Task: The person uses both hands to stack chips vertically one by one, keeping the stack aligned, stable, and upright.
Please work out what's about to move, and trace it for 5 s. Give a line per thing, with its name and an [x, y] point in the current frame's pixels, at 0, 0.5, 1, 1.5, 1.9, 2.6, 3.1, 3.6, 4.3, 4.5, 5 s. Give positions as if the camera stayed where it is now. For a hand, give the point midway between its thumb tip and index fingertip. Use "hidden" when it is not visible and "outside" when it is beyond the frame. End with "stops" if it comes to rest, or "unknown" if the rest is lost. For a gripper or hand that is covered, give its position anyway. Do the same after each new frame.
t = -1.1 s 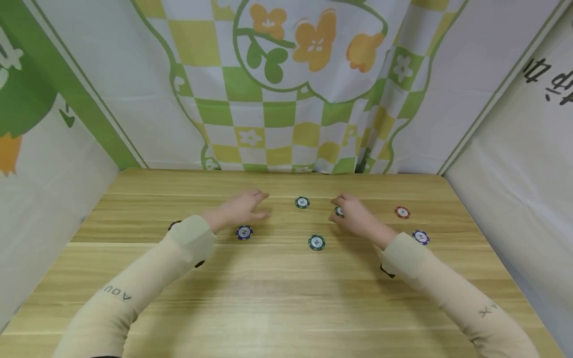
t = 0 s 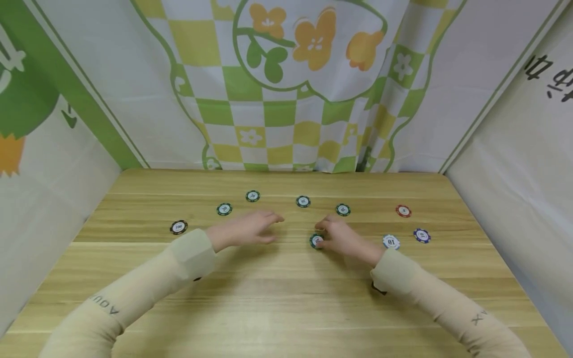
blue poker chip: hidden hidden [246, 233] [245, 231] [245, 232] [245, 232] [245, 232] [245, 231] [248, 232] [255, 234] [269, 236]
left hand: [273, 227] [260, 229] [247, 230] [242, 231] [242, 232] [242, 233] [242, 232] [241, 231] [244, 229] [249, 230] [262, 232]
right hand: [307, 235] [307, 239] [307, 240] [303, 244] [300, 246] stops

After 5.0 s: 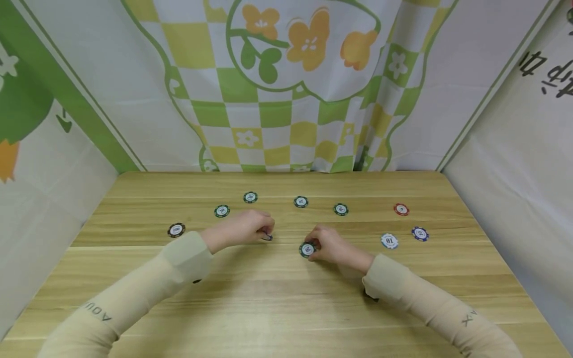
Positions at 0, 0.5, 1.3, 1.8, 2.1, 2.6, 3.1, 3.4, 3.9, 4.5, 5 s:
blue poker chip: [267, 237] [279, 240] [295, 242] [299, 242] [301, 245] [304, 247] [306, 247] stops
left hand: [260, 233] [273, 236] [287, 236] [288, 236] [289, 239] [293, 242] [293, 248] stops

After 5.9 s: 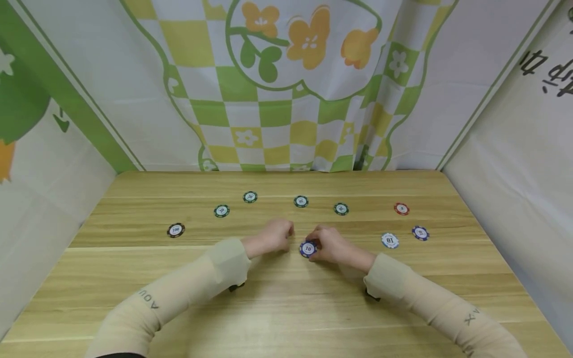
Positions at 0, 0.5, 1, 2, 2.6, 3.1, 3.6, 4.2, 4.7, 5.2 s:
green poker chip: [250, 197] [250, 197] [250, 197] [254, 197] [254, 199] [255, 201] [255, 204] [256, 209] [265, 216] [275, 224]
left hand: [281, 240] [270, 220] [251, 208] [249, 196] [247, 199] [248, 200] [250, 202] [251, 205] unknown

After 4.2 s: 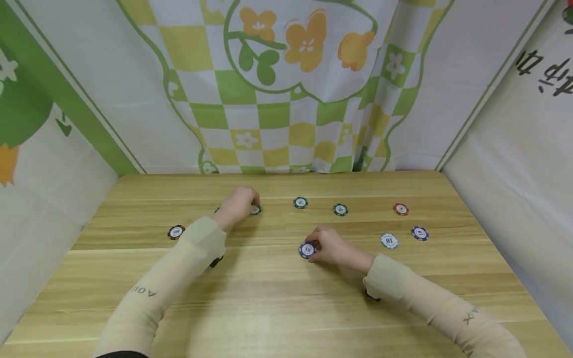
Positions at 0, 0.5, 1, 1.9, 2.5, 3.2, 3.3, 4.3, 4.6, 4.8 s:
green poker chip: [255, 210] [264, 217] [274, 225] [287, 235] [295, 241] [302, 247] [302, 247] [307, 249] stops

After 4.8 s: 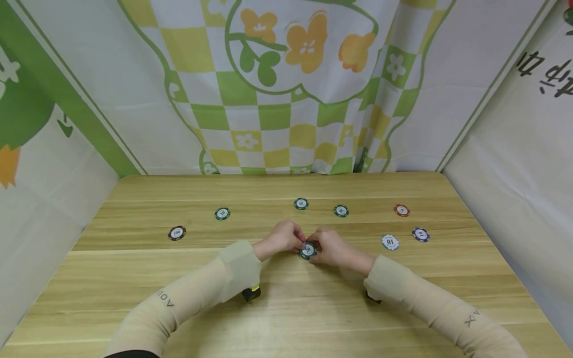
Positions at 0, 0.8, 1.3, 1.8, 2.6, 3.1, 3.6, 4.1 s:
left hand: [296, 244] [297, 244] [296, 244] [292, 241] [268, 216] [248, 205] [232, 206] [223, 210]

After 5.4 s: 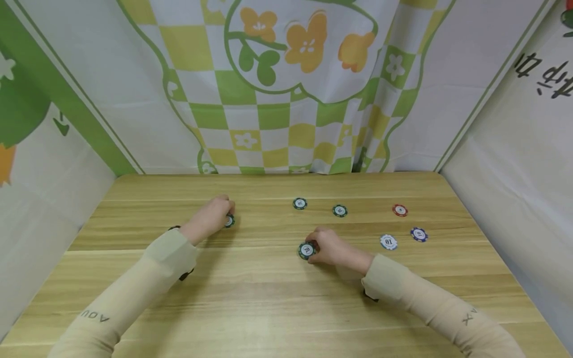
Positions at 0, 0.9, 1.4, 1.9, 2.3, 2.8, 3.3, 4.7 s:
green poker chip: [228, 221] [246, 226] [259, 229] [271, 230] [281, 234] [291, 239] [294, 240] [303, 247]
left hand: [225, 216] [241, 223] [253, 228] [265, 228] [273, 231] [284, 237] [289, 235] [293, 240]

